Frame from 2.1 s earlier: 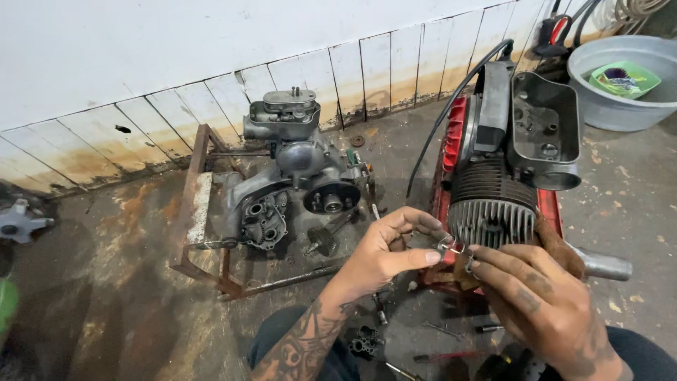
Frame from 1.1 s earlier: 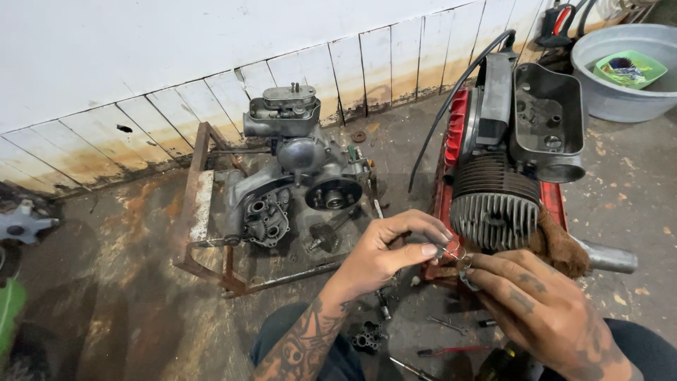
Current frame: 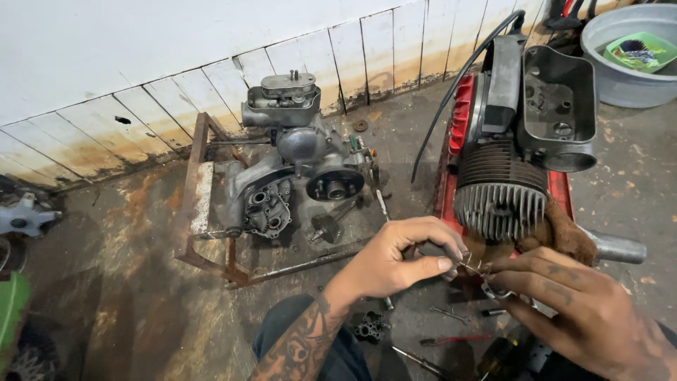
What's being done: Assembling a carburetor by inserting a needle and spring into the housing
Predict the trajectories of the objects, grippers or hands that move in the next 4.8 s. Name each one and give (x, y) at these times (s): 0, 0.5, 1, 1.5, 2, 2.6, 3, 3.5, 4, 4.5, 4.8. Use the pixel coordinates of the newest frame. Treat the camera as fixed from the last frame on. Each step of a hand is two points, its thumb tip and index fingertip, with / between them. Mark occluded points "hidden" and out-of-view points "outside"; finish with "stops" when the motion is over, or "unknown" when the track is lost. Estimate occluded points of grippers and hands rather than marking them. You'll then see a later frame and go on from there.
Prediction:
throttle slide assembly with needle rod, spring and cap: (469, 267) (472, 275) (474, 281) (475, 286) (477, 292) (477, 293) (479, 300) (480, 296) (481, 285) (485, 274) (478, 258)
left hand: (443, 267)/(454, 259) (446, 271)/(454, 267) (443, 279)/(459, 280) (445, 283)/(470, 265) (456, 290)/(474, 277) (456, 285)/(473, 277) (459, 292)/(479, 281) (458, 290)/(480, 278) (458, 286)/(478, 268) (460, 280)/(476, 256) (460, 271)/(468, 245)
right hand: (517, 314)/(496, 281) (511, 327)/(487, 291) (520, 331)/(496, 294) (526, 338)/(499, 304) (522, 347)/(505, 313) (524, 349)/(494, 311) (524, 354)/(498, 319) (529, 354)/(499, 318) (534, 343)/(513, 301) (534, 326)/(514, 283) (522, 299)/(523, 266)

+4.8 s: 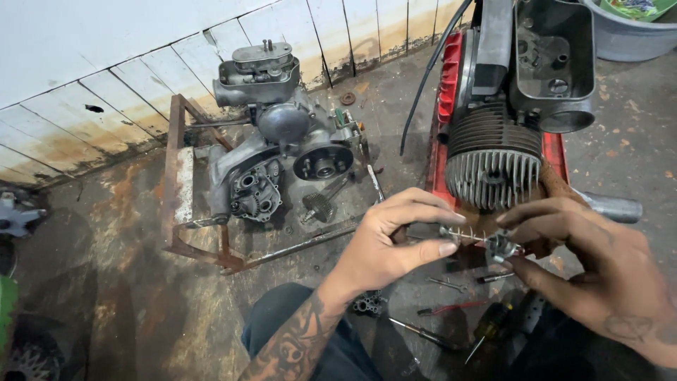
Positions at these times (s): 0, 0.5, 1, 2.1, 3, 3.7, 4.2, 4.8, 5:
throttle slide assembly with needle rod, spring and cap: (469, 237) (448, 210) (445, 217) (443, 219) (443, 218) (449, 214) (449, 216) (458, 227) (458, 228)
left hand: (450, 252)/(458, 224) (434, 226)/(430, 201) (436, 234)/(439, 203) (447, 232)/(448, 205) (421, 240)/(440, 207) (435, 234)/(435, 211) (432, 234)/(431, 210) (443, 245)/(444, 217) (443, 245)/(444, 219)
right hand: (516, 276)/(516, 242) (492, 235)/(488, 196) (484, 235)/(494, 198) (481, 239)/(484, 202) (488, 247)/(474, 213) (485, 240)/(491, 195) (479, 248)/(482, 194) (465, 248)/(458, 209) (461, 245)/(459, 211)

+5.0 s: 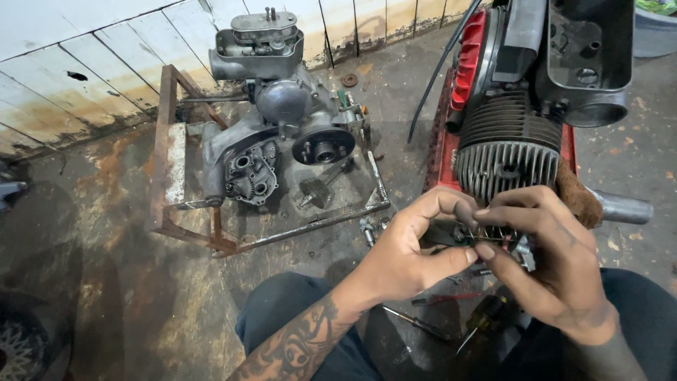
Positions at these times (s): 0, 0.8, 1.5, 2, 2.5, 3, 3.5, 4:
left hand: (469, 256)/(471, 227) (449, 259)/(453, 214) (450, 261)/(451, 209) (443, 265)/(451, 204) (444, 266)/(453, 199) (458, 257)/(456, 191) (456, 251)/(448, 190) (441, 262)/(440, 192)
right hand: (484, 255)/(485, 218) (475, 246)/(484, 222) (464, 258)/(470, 224) (472, 252)/(479, 230) (473, 249)/(481, 229) (481, 252)/(489, 233) (475, 266)/(470, 238) (469, 266)/(460, 228)

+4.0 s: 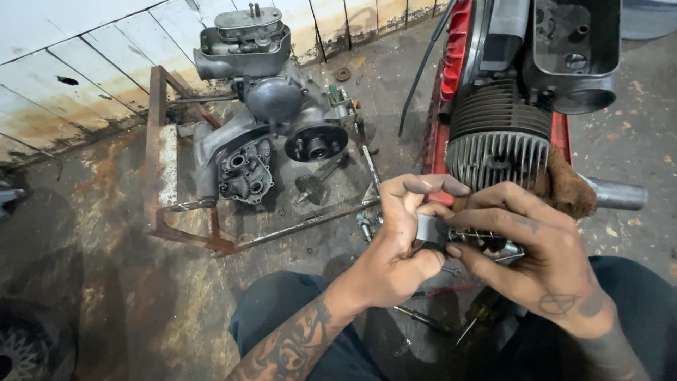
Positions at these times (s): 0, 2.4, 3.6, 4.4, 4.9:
throttle slide assembly with needle rod, spring and cap: (468, 234) (631, 186) (473, 305) (468, 304) (464, 310)
grey metal carburetor body: hidden (381, 232) (360, 270) (373, 278) (375, 277)
left hand: (432, 258)/(428, 187) (382, 252)/(367, 213) (354, 312)/(349, 213) (382, 320)/(357, 221) (383, 319)/(359, 222)
right hand: (461, 260)/(450, 222) (645, 207)/(644, 178) (472, 325)/(466, 297) (466, 327)/(459, 298) (465, 338)/(456, 303)

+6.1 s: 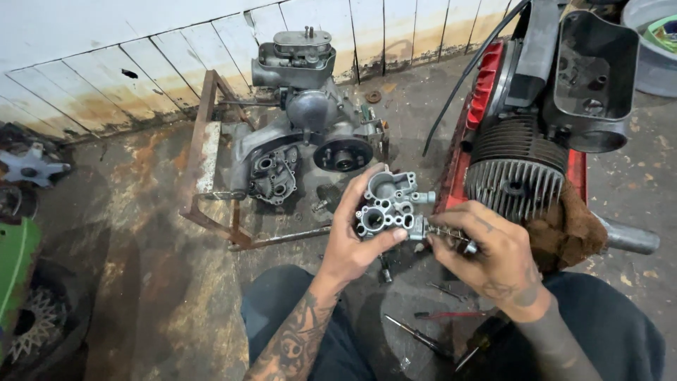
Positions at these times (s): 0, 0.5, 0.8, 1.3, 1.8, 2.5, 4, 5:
throttle slide assembly with needle rod, spring and cap: (445, 232) (448, 243) (450, 249) (449, 258) (441, 257) (441, 257) (443, 262) (448, 250)
grey metal carburetor body: (394, 206) (392, 213) (395, 215) (391, 219) (386, 218) (388, 221) (395, 219) (396, 213)
left hand: (402, 236)/(384, 169) (396, 245)/(391, 172) (401, 250)/(392, 173) (396, 256)/(390, 175) (389, 254)/(384, 174) (394, 257)/(389, 180) (399, 255)/(393, 175) (399, 250)/(391, 170)
right hand: (435, 245)/(434, 219) (441, 264)/(433, 238) (443, 271)/(438, 245) (442, 285)/(437, 248) (431, 283)/(429, 246) (429, 278)/(440, 255) (436, 277)/(431, 252) (435, 262)/(443, 244)

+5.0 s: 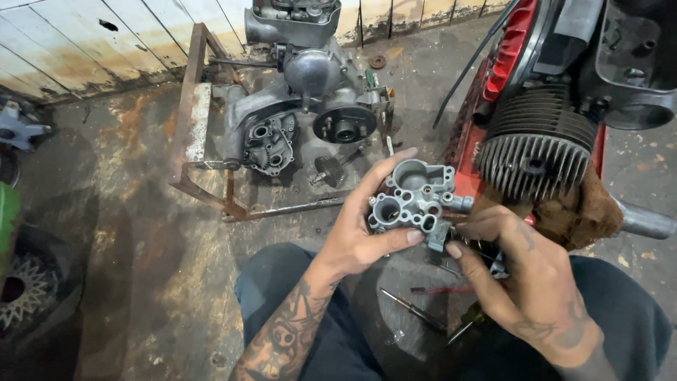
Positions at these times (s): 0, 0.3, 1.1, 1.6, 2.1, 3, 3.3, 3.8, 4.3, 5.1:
throttle slide assembly with needle rod, spring and cap: (472, 244) (479, 247) (480, 244) (481, 239) (491, 232) (481, 235) (478, 226) (483, 226) (471, 225) (466, 226)
grey metal carburetor body: (416, 202) (416, 202) (414, 209) (416, 210) (417, 208) (416, 199) (412, 190) (416, 189) (412, 183) (419, 187)
left hand: (418, 243)/(412, 153) (420, 243)/(411, 152) (420, 246)/(408, 163) (416, 247)/(406, 161) (418, 244)/(409, 159) (417, 235)/(396, 158) (406, 218)/(391, 153) (409, 223)/(390, 156) (400, 211)/(387, 155) (406, 211)/(397, 164)
right hand: (456, 257)/(467, 238) (463, 272)/(469, 236) (470, 265)/(471, 231) (477, 265)/(470, 229) (497, 249)/(494, 214) (503, 260)/(528, 239) (505, 249)/(537, 237) (506, 246)/(548, 235) (504, 244)/(534, 226) (547, 259)/(577, 247)

